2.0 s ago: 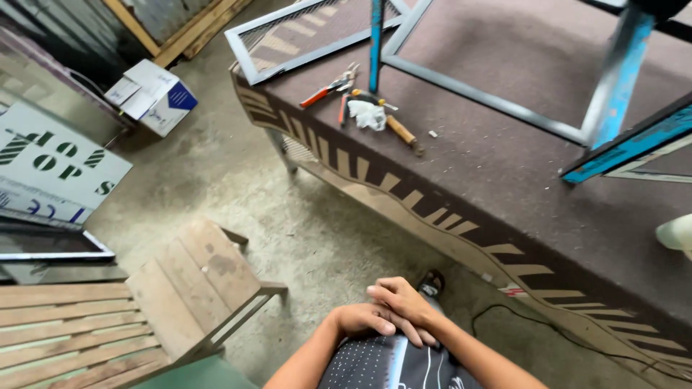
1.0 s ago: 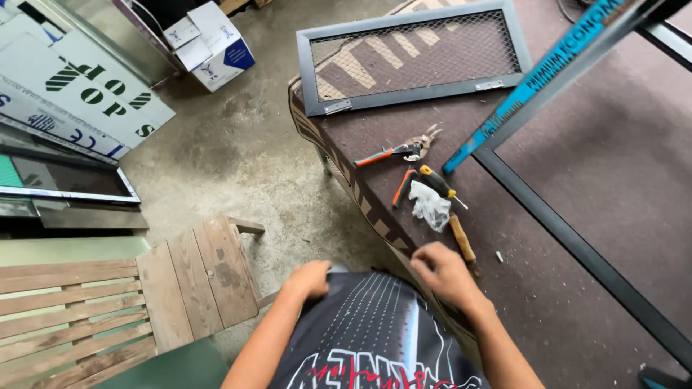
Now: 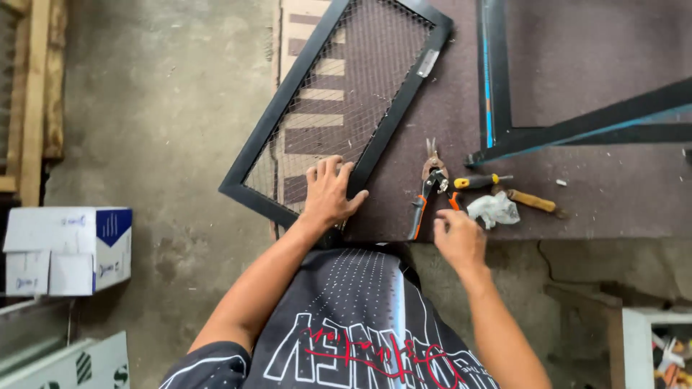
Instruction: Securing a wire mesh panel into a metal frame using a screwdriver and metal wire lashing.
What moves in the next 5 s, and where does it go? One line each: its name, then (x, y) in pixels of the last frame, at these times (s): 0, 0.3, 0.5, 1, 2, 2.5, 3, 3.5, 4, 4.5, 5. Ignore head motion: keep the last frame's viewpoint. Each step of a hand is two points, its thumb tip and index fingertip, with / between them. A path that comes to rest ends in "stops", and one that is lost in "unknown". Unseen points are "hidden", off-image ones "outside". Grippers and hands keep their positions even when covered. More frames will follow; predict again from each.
black metal frame with wire mesh: (337, 105) (359, 86) (363, 82) (345, 130) (383, 120) (372, 137) (361, 155) (352, 162) (355, 158) (352, 155) (357, 165)
orange-handled tin snips: (435, 186) (435, 186) (435, 186) (435, 186) (434, 193) (642, 228) (649, 207) (630, 218) stops
yellow and black screwdriver: (479, 180) (479, 180) (479, 180) (479, 180) (479, 180) (479, 180) (479, 180) (500, 195) (523, 203) (446, 232) (391, 197)
left hand: (367, 197)/(353, 162) (379, 178)/(375, 139) (365, 177)/(369, 137) (326, 220)/(344, 186) (365, 211)/(379, 179) unknown
right hand: (439, 219)/(442, 212) (438, 244)/(438, 239) (457, 263)/(457, 259) (505, 185)/(515, 176) (478, 231)/(482, 225) (656, 254)/(657, 247) (591, 207)/(613, 198) (478, 214)/(488, 214) (521, 217)/(515, 215) (443, 235)/(436, 252) (387, 205)/(393, 196)

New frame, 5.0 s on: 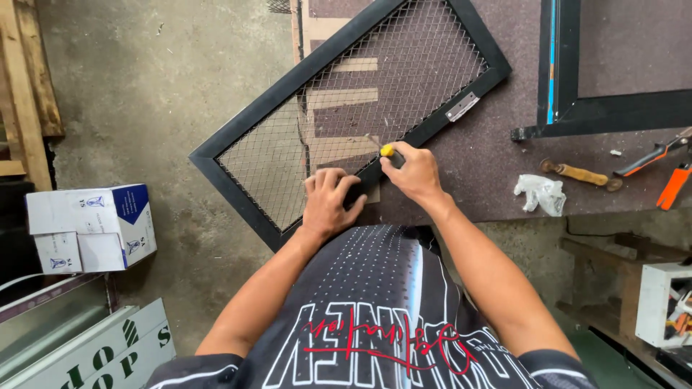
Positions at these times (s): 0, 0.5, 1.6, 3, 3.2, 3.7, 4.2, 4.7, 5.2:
black metal frame with wire mesh: (350, 112) (349, 112) (359, 111) (340, 104) (339, 102) (338, 105) (338, 101) (343, 96) (345, 94)
yellow and black screwdriver: (390, 152) (386, 152) (396, 174) (381, 161) (377, 161) (382, 157) (379, 161) (383, 156) (379, 164)
left hand: (363, 194)/(358, 177) (362, 199)/(357, 174) (364, 202)/(349, 168) (356, 193)/(348, 157) (355, 191)/(348, 157) (356, 190)/(337, 154) stops
right hand: (385, 158)/(391, 148) (379, 159)/(384, 151) (394, 176)/(397, 170) (370, 165)/(378, 161) (368, 166)/(383, 168) (367, 159)/(376, 158) (367, 160)/(377, 161) (372, 160)/(383, 160) (369, 166)/(372, 158)

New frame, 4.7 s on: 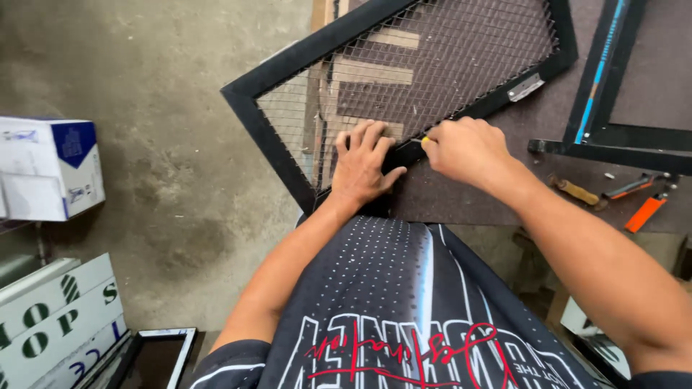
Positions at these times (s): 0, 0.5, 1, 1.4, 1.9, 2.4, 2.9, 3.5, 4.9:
black metal frame with wire mesh: (402, 69) (405, 68) (408, 67) (406, 69) (409, 73) (406, 68) (412, 70) (418, 72) (412, 83)
yellow and black screwdriver: (426, 142) (423, 149) (417, 146) (411, 152) (412, 164) (451, 158) (486, 154) (476, 165) (453, 153)
left hand: (400, 171)/(390, 141) (398, 173)/(388, 138) (398, 172)/(387, 137) (396, 174)/(386, 138) (392, 180)/(383, 130) (389, 178)/(381, 133) (412, 151)/(404, 125) (437, 127)/(439, 112) (425, 171)/(425, 141)
right hand: (425, 147)/(432, 148) (423, 154)/(423, 144) (417, 148)/(422, 147) (415, 151)/(413, 152) (414, 162)/(414, 159) (400, 156)/(409, 153) (489, 161)/(495, 155) (477, 172)/(481, 157) (457, 164)/(456, 144)

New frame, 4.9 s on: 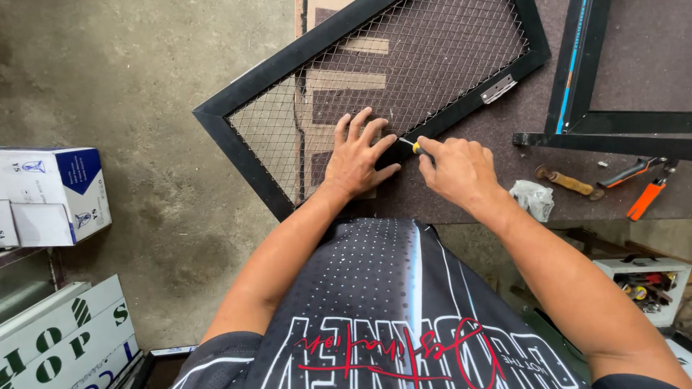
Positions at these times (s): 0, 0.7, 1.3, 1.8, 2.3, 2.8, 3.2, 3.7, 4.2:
yellow and black screwdriver: (418, 149) (410, 142) (413, 145) (415, 128) (423, 137) (421, 138) (423, 137) (426, 134) (415, 134)
left hand: (396, 169)/(393, 139) (397, 169)/(392, 136) (398, 166)/(387, 132) (399, 163)/(389, 129) (397, 164)/(400, 122) stops
right hand: (422, 159)/(421, 139) (414, 149)/(423, 148) (415, 148)/(415, 144) (419, 139)/(428, 135) (423, 141)/(427, 134) (422, 141)/(424, 136) (406, 140)/(413, 135) (429, 141)/(430, 126) (420, 142)/(420, 125)

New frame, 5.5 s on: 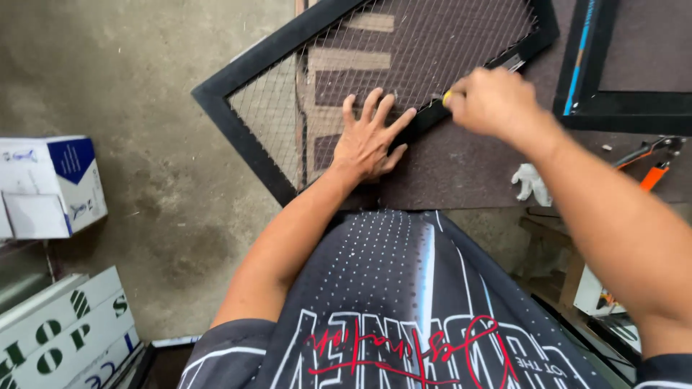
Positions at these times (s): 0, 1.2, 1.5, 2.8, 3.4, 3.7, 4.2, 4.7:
black metal frame with wire mesh: (378, 61) (371, 65) (372, 66) (375, 67) (374, 89) (380, 84) (380, 77) (377, 73)
yellow and black screwdriver: (448, 98) (443, 114) (444, 118) (468, 184) (484, 239) (477, 214) (443, 140) (435, 123)
left hand: (406, 149)/(413, 108) (407, 150)/(415, 104) (406, 151)/(414, 107) (408, 119)/(398, 106) (405, 123)/(400, 115) (409, 146)/(406, 103) (415, 153)/(412, 122) (414, 154)/(416, 125)
right hand: (449, 105)/(452, 98) (449, 118)/(450, 105) (447, 124)/(446, 108) (471, 196)/(466, 196) (487, 243)/(477, 236) (475, 219)/(472, 208) (447, 142)/(447, 130) (438, 123)/(438, 122)

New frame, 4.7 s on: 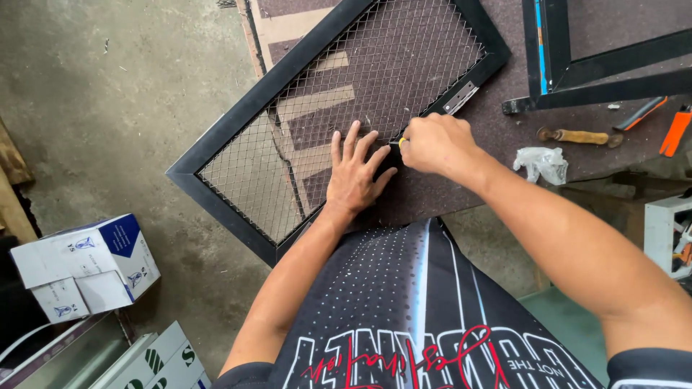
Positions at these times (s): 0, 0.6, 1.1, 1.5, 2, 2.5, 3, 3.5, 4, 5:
black metal frame with wire mesh: (339, 110) (337, 119) (333, 116) (330, 117) (331, 116) (333, 117) (333, 118) (328, 133) (336, 127) (319, 143)
yellow and black screwdriver: (402, 142) (409, 136) (409, 144) (407, 143) (403, 143) (412, 123) (417, 137) (421, 150) (412, 147) (419, 154)
left hand: (393, 173)/(388, 147) (396, 176)/(377, 137) (391, 174)/(386, 138) (390, 173)/(386, 139) (391, 173)/(386, 138) (391, 172)/(387, 137) (392, 171)/(388, 136) (395, 181)/(383, 141) (393, 180)/(382, 145) (393, 182)/(392, 148)
right hand: (403, 142)/(406, 139) (413, 147)/(414, 140) (412, 148)/(409, 133) (412, 149)/(406, 135) (410, 148)/(409, 140) (410, 129)/(412, 123) (406, 148)/(411, 142) (421, 156)/(422, 143) (416, 152)/(414, 145) (419, 158)/(421, 149)

